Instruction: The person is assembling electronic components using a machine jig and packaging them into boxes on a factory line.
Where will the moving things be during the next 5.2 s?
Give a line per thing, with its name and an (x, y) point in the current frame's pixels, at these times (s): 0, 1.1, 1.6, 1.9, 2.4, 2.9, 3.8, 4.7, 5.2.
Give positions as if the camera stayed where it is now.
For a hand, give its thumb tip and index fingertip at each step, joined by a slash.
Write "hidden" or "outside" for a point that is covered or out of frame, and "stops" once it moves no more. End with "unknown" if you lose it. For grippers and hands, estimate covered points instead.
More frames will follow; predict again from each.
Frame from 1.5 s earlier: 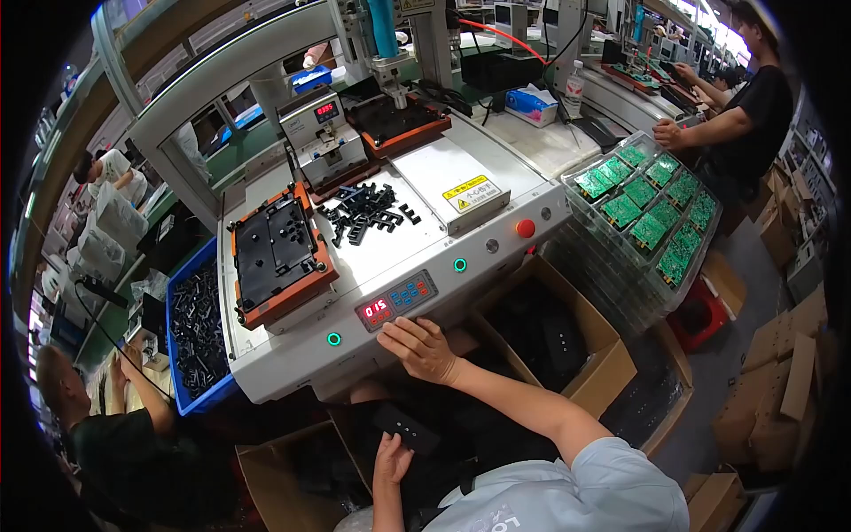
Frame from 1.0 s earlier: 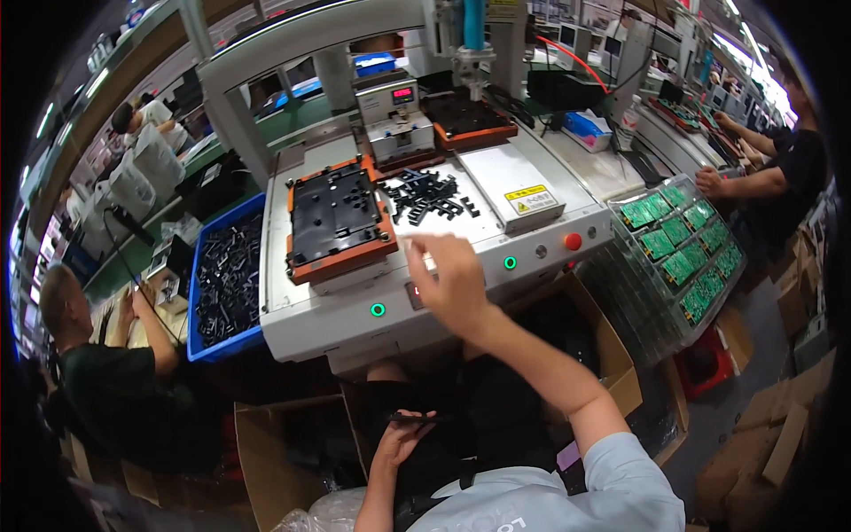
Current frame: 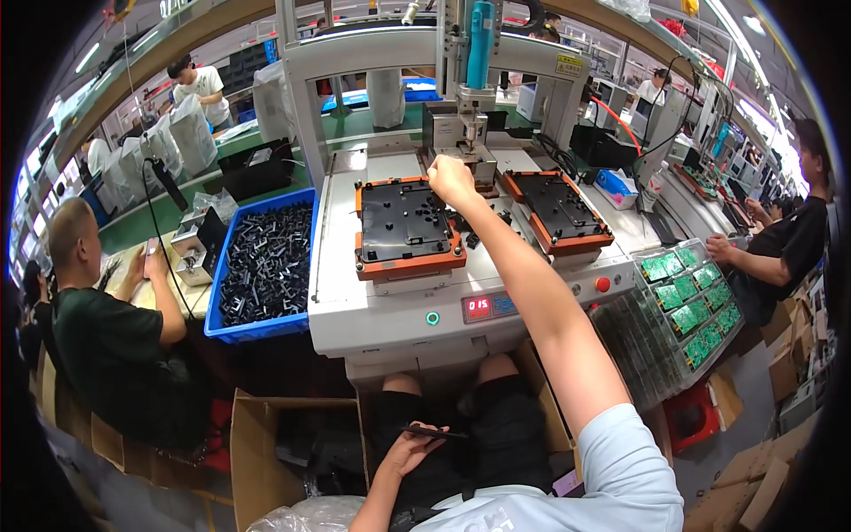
black plastic housing panel: (403, 218) (550, 159) (643, 220) (605, 214) (615, 223) stops
black cover plate with three icons: (433, 432) (421, 431) (423, 430) (422, 434) (464, 418) (488, 426) (503, 408) (520, 317) (474, 295)
left hand: (429, 439)/(422, 431) (417, 436)/(411, 430) (419, 438)/(415, 426) (418, 442)/(414, 435) (460, 421)/(459, 409) (470, 416)/(475, 409) (313, 461)/(313, 458) (289, 458)/(294, 455) (292, 451)/(299, 441)
right hand: (422, 169)/(433, 170) (589, 175)/(574, 183) (653, 218)/(648, 224) (618, 214)/(615, 218) (635, 251)/(629, 242) (512, 430)/(500, 433) (517, 414)/(509, 409) (492, 256)/(496, 248) (457, 246)/(475, 231)

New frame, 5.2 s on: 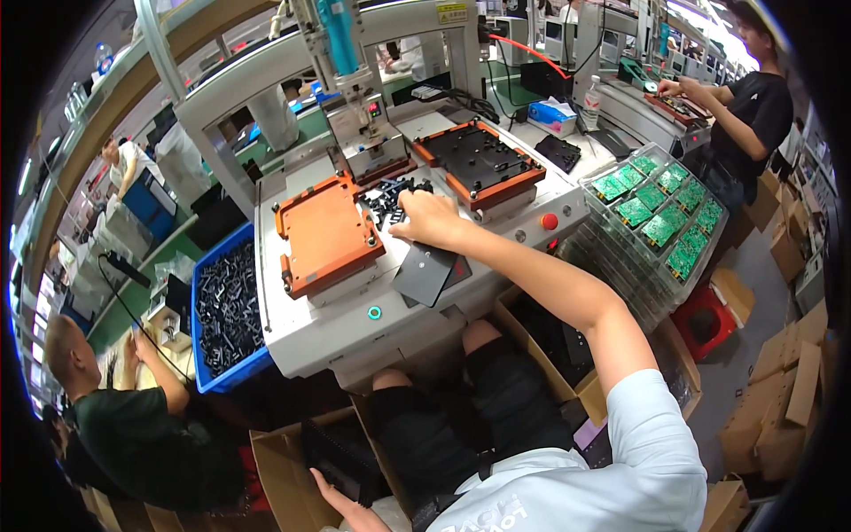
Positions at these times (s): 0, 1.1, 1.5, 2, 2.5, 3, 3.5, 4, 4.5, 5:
black plastic housing panel: (346, 463) (393, 429) (421, 406) (429, 389) (446, 396) (478, 418) (484, 420) (462, 388) (465, 400) (446, 406)
black cover plate with three icons: (425, 273) (464, 280) (503, 437) (483, 455) (496, 443) (528, 431) (540, 439) (532, 418) (526, 466) (521, 426)
small black plastic clip: hidden (414, 201) (431, 398) (416, 413) hidden hidden hidden (483, 361) (494, 388) (474, 389)
left hand: (310, 472)/(316, 460) (340, 441)/(365, 417) (364, 412)/(399, 390) (390, 403)/(423, 386) (462, 434)/(436, 400) (468, 421)/(456, 398) (481, 441)/(474, 415) (389, 427)/(414, 399) (454, 423)/(449, 399) (447, 426)/(431, 405)
right hand: (392, 231)/(407, 209) (422, 200)/(417, 193) (437, 400)/(429, 385) (422, 416)/(420, 399) (436, 425)/(442, 390) (471, 405)/(473, 379) (482, 434)/(488, 418) (496, 367)/(498, 379) (502, 404)/(517, 422) (528, 417)/(523, 412)

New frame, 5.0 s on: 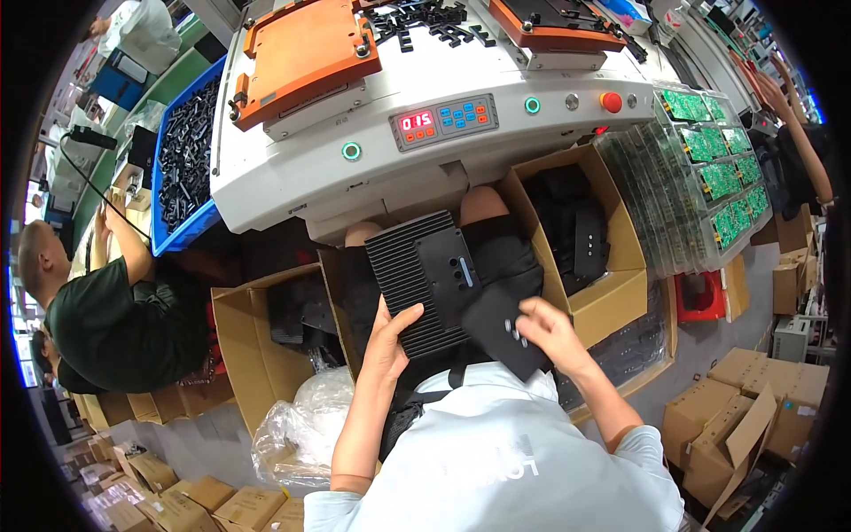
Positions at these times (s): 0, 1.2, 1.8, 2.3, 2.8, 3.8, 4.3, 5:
black plastic housing panel: (425, 283) (452, 301) (445, 294) (424, 147) (295, 28) (298, 26) (308, 23) (298, 36)
black cover plate with three icons: (507, 332) (478, 298) (469, 295) hidden hidden hidden hidden hidden
left hand: (422, 311)/(409, 279) (459, 312)/(438, 290) (441, 308)/(420, 280) (438, 320)/(412, 234) (350, 65)/(311, 28) (359, 85)/(327, 50) (346, 25)/(326, 28) (350, 32)/(336, 32)
right hand: (518, 324)/(513, 315) (476, 293)/(494, 246) (505, 303)/(482, 289) (507, 150)/(504, 147) outside/(360, 14) (362, 4)/outside outside (357, 52)/(374, 38)

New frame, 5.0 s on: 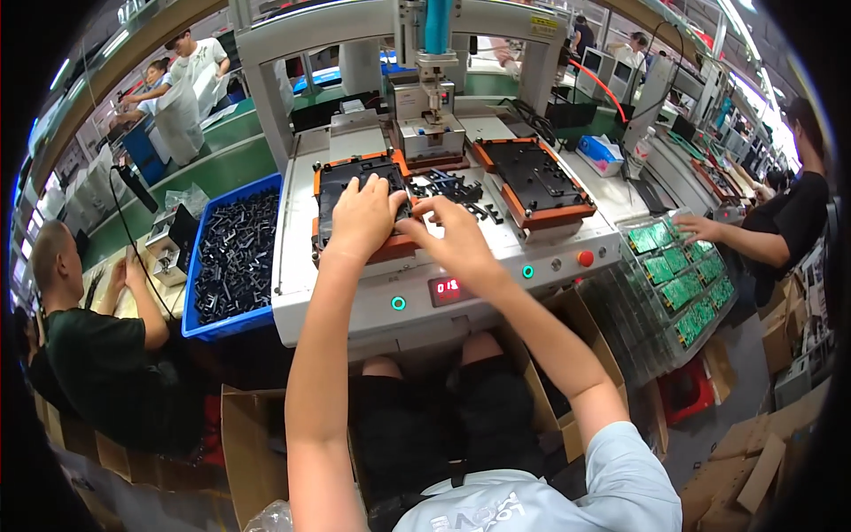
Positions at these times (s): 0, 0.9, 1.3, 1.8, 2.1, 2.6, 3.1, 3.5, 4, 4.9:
black plastic housing panel: (535, 174) (535, 174) (535, 174) (535, 174) (535, 174) (535, 174) (535, 174) (531, 175) (563, 149) (608, 193)
black plastic housing panel: (359, 197) (394, 185) stops
left hand: (393, 197)/(380, 193) (390, 259)/(391, 242) (396, 326)/(386, 303) (399, 322)/(386, 303) (364, 348)/(345, 329) (338, 421)/(330, 418) (347, 421)/(344, 418) (345, 421)/(342, 418) (343, 421)/(338, 417) (335, 421)/(331, 416)
right hand: (405, 223)/(416, 211) (463, 364)/(468, 335) (483, 392)/(489, 369) (482, 391)/(488, 369) (542, 334)/(544, 324) (573, 186)/(570, 197) (522, 134)/(535, 147) (535, 155)/(550, 171) (571, 140)/(569, 147) (608, 303)/(599, 303)

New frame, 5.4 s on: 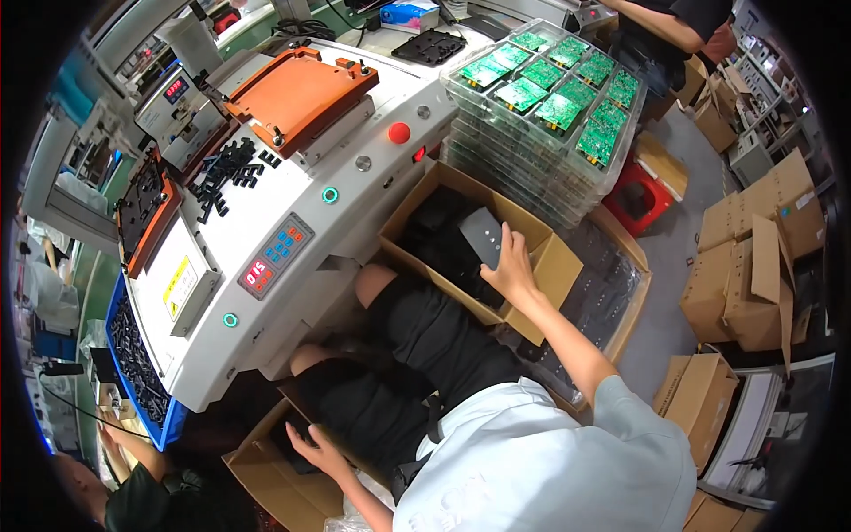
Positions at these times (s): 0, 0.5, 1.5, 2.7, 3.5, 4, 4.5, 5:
black plastic housing panel: hidden hidden hidden (318, 441) (340, 415) (400, 406) (363, 379) (353, 375)
black cover plate with three icons: (485, 238) (389, 371) (390, 356) (284, 239) (377, 422) (423, 381) (449, 355) (366, 341)
small black plastic clip: hidden hidden hidden (223, 211) (322, 399) (366, 383) (375, 343) hidden
left hand: (311, 428)/(293, 423) (368, 354)/(326, 335) (422, 380)/(372, 363) (312, 456)/(312, 457) (350, 389)/(379, 393) (408, 367)/(442, 381) (347, 403)/(370, 368) (341, 384)/(330, 371)
right hand: (481, 269)/(503, 225) (419, 408)/(401, 338) (384, 314)/(391, 327) (231, 219)/(247, 193) (337, 376)/(308, 387) (380, 368)/(359, 368) (383, 350)/(380, 336) (357, 322)/(351, 298)

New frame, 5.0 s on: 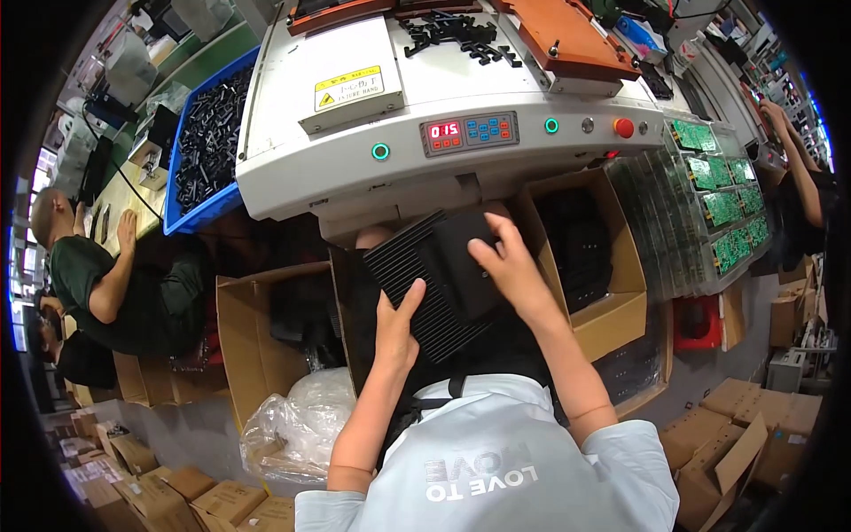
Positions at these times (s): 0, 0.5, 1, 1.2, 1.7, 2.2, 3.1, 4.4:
black plastic housing panel: (432, 283) (430, 300) (421, 326) (448, 205) (468, 17) (560, 29) (553, 40) (556, 26)
black cover plate with three icons: (469, 262) (457, 289) (459, 318) hidden hidden hidden hidden hidden
left hand: (419, 284)/(410, 265) (401, 277)/(413, 271) (360, 263)/(419, 269) (339, 286)/(392, 242) (437, 179)/(448, 110) (576, 105)/(579, 55) (573, 34)/(554, 38) (555, 19)/(544, 8)
right hand: (477, 241)/(480, 218) (460, 275)/(460, 248) (488, 321)/(470, 308) (499, 232)/(496, 223) outside (585, 7)/(587, 21) outside (611, 72)/(622, 57)

